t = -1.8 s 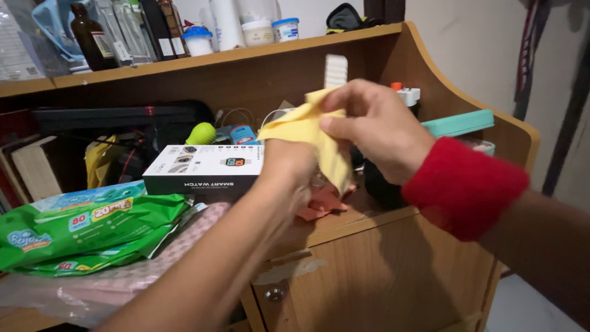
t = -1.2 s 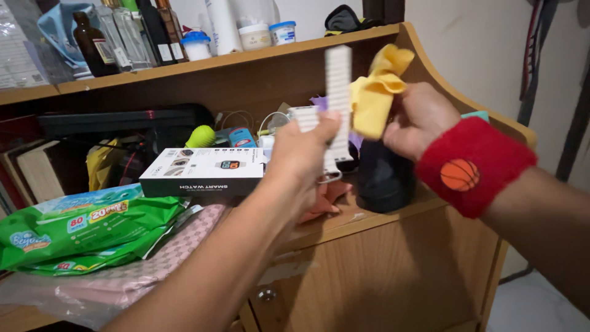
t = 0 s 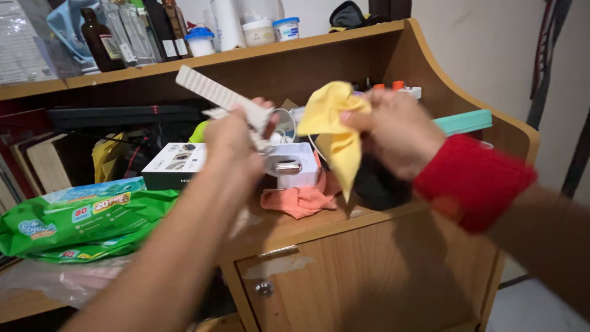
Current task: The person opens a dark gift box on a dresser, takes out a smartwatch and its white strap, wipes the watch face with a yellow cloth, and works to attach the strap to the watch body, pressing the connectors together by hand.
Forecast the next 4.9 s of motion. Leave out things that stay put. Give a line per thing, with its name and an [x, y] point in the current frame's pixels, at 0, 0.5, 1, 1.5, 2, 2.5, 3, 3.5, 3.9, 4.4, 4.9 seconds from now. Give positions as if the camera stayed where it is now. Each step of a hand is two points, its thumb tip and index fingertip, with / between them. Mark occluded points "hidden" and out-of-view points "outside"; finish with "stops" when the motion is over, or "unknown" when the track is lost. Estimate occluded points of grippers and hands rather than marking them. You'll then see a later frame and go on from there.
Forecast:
yellow cleaning cloth: [336, 129] [304, 160] [289, 176] [291, 129] [300, 138] [291, 147] [287, 135] [298, 152] [286, 176] [293, 158] [297, 130]
smartwatch body: [288, 167] hidden hidden hidden hidden [254, 121] [253, 123] [261, 128] [264, 128] [269, 129] [274, 129]
long white ribbed strap half: [219, 95] [236, 112] [232, 124] [232, 106] [230, 106] [197, 99] [205, 103] [203, 99] [217, 97] [217, 100] [205, 112]
white strap half with buckle: [251, 136] [246, 163] [241, 188] [263, 174] [262, 178] [245, 172] [246, 178] [244, 172] [246, 175] [247, 179] [254, 176]
left hand: [242, 105]/[256, 101] [264, 121]/[255, 145] [261, 146]/[261, 153] [279, 130]/[258, 126] [281, 139]/[259, 126] [264, 135]/[233, 120] [266, 135]/[237, 122] [263, 135]/[233, 120] [270, 136]/[242, 124] [273, 139]/[248, 126] [265, 138]/[240, 128]
right hand: [345, 112]/[338, 108] [301, 136]/[299, 128] [290, 168]/[281, 155] [291, 122]/[279, 127] [298, 120]/[286, 127] [294, 121]/[281, 119] [295, 114]/[281, 119] [301, 131]/[285, 125] [282, 154]/[275, 135] [279, 123]/[264, 137] [311, 113]/[301, 126]

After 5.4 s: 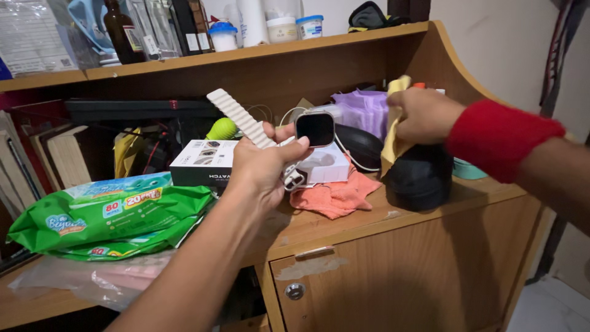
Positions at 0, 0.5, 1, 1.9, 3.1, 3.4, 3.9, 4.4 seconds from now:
yellow cleaning cloth: [394, 127] [385, 138] [367, 175] [336, 167] [384, 139] [391, 152] [431, 134] [431, 134]
smartwatch body: [314, 129] [332, 136] [334, 124] [312, 129] [315, 134] [330, 137] [339, 145] [337, 139]
long white ribbed strap half: [241, 120] [257, 124] [262, 113] [244, 133] [239, 111] [256, 111] [268, 119] [262, 116]
white strap half with buckle: [293, 176] [302, 180] [306, 182] [298, 173] [288, 174] [300, 176] [308, 180] [303, 176]
left hand: [302, 143]/[276, 134] [314, 142]/[289, 134] [323, 134]/[306, 133] [296, 128]/[277, 133] [300, 130]/[275, 131] [313, 133]/[292, 134] [323, 139]/[302, 138] [310, 130]/[311, 127]
right hand: [402, 130]/[392, 108] [392, 119]/[394, 111] [341, 134]/[346, 125] [336, 142]/[318, 98] [376, 111]/[371, 95] [404, 128]/[387, 105] [369, 127]/[359, 115] [348, 152]/[345, 132]

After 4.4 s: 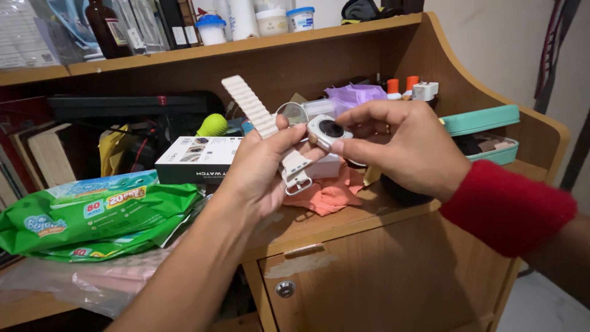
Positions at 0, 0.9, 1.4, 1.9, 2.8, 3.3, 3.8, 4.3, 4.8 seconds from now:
smartwatch body: [329, 133] [321, 135] [323, 133] [325, 137] [312, 139] [307, 136] [307, 138] [314, 139] [316, 139]
long white ribbed strap half: [252, 109] [246, 117] [241, 120] [241, 126] [237, 138] [239, 143] [248, 143] [256, 125] [259, 125]
white strap half with buckle: [294, 171] [291, 181] [293, 179] [293, 184] [286, 187] [286, 180] [288, 178] [299, 184] [298, 183]
left hand: [301, 124]/[302, 120] [300, 113]/[308, 128] [302, 116]/[306, 129] [304, 123]/[308, 137] [287, 120]/[302, 137] [279, 128]/[292, 137] [282, 132]/[298, 135] [291, 126]/[317, 118] [296, 124]/[326, 120]
right hand: [340, 146]/[337, 125] [347, 125]/[332, 137] [350, 121]/[335, 133] [348, 121]/[334, 135] [339, 127]/[318, 132] [333, 139]/[317, 129] [328, 148]/[319, 133] [334, 159]/[327, 127] [336, 159]/[330, 125]

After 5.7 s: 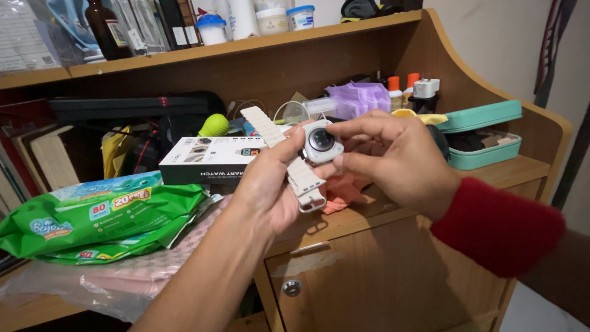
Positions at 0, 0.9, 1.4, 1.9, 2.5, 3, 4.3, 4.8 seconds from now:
smartwatch body: [322, 142] [324, 135] [329, 138] [332, 133] [336, 129] [330, 128] [327, 138] [326, 143]
long white ribbed strap half: [265, 128] [260, 124] [266, 134] [269, 131] [263, 128] [257, 130] stops
white strap half with buckle: [305, 183] [309, 190] [312, 192] [319, 188] [314, 183] [309, 193] [302, 205] [293, 212]
left hand: [296, 129]/[324, 122] [314, 138]/[313, 121] [324, 154]/[302, 133] [329, 143]/[297, 135] [314, 142]/[291, 128] [318, 146]/[287, 134] [310, 138]/[285, 146] [313, 152]/[279, 149]
right hand: [343, 160]/[330, 132] [337, 153]/[343, 117] [336, 155]/[344, 121] [339, 153]/[348, 117] [357, 136]/[345, 108] [355, 136]/[341, 115] [352, 127]/[344, 140] [351, 136]/[338, 135]

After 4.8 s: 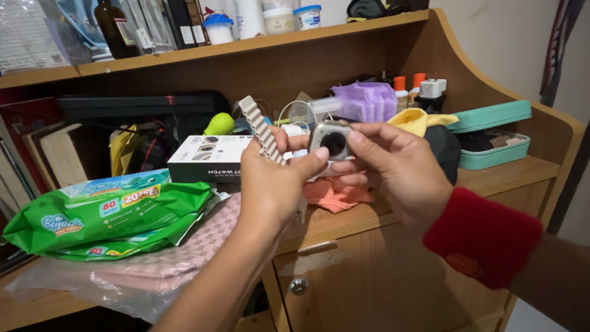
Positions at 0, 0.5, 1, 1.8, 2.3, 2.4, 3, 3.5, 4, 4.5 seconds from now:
smartwatch body: [333, 142] [323, 140] [323, 140] [321, 142] [327, 145] [328, 145] [313, 154] [303, 148] stops
long white ribbed strap half: [262, 130] [263, 133] [265, 134] [257, 138] [249, 147] [249, 149] [265, 158] [260, 160] [290, 155] [356, 109]
white strap half with buckle: [301, 210] hidden hidden [300, 209] [302, 199] [301, 200] [310, 203] [307, 185] [327, 165] [309, 163]
left hand: [321, 151]/[286, 147] [318, 156]/[286, 149] [317, 155]/[285, 151] [315, 160]/[282, 153] [304, 137]/[279, 148] [308, 145]/[283, 148] [310, 162]/[297, 160] [301, 150]/[296, 145] [301, 139]/[308, 140] [305, 151]/[309, 149]
right hand: [359, 135]/[345, 134] [345, 141]/[338, 126] [349, 137]/[341, 125] [342, 141]/[336, 127] [347, 143]/[340, 130] [346, 145]/[339, 131] [342, 158]/[332, 141] [305, 193]/[309, 180] [342, 146]/[342, 138] [399, 89]/[386, 93]

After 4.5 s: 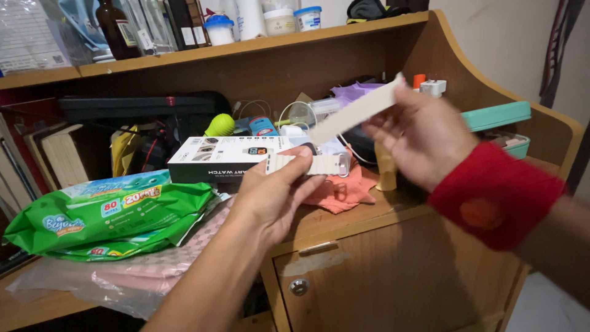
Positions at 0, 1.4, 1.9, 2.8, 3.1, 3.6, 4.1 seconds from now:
smartwatch body: [307, 149] [303, 160] [301, 156] [306, 148] [307, 155] [304, 166] [303, 168]
long white ribbed strap half: [356, 111] [422, 215] [393, 198] [403, 195] [416, 189] [424, 193] hidden
white strap half with buckle: [309, 164] [319, 145] [357, 156] [355, 153] [359, 148] [358, 141] [355, 139]
left hand: [306, 153]/[309, 150] [299, 135]/[304, 146] [295, 146]/[302, 142] [311, 165]/[303, 131] [310, 182]/[309, 134] [305, 196]/[305, 126] [305, 199]/[309, 135]
right hand: [399, 90]/[386, 95] [340, 158]/[347, 160] [355, 124]/[358, 138] [348, 138]/[347, 136] [343, 136]/[345, 137] [334, 134]/[341, 134] [332, 140]/[339, 136]

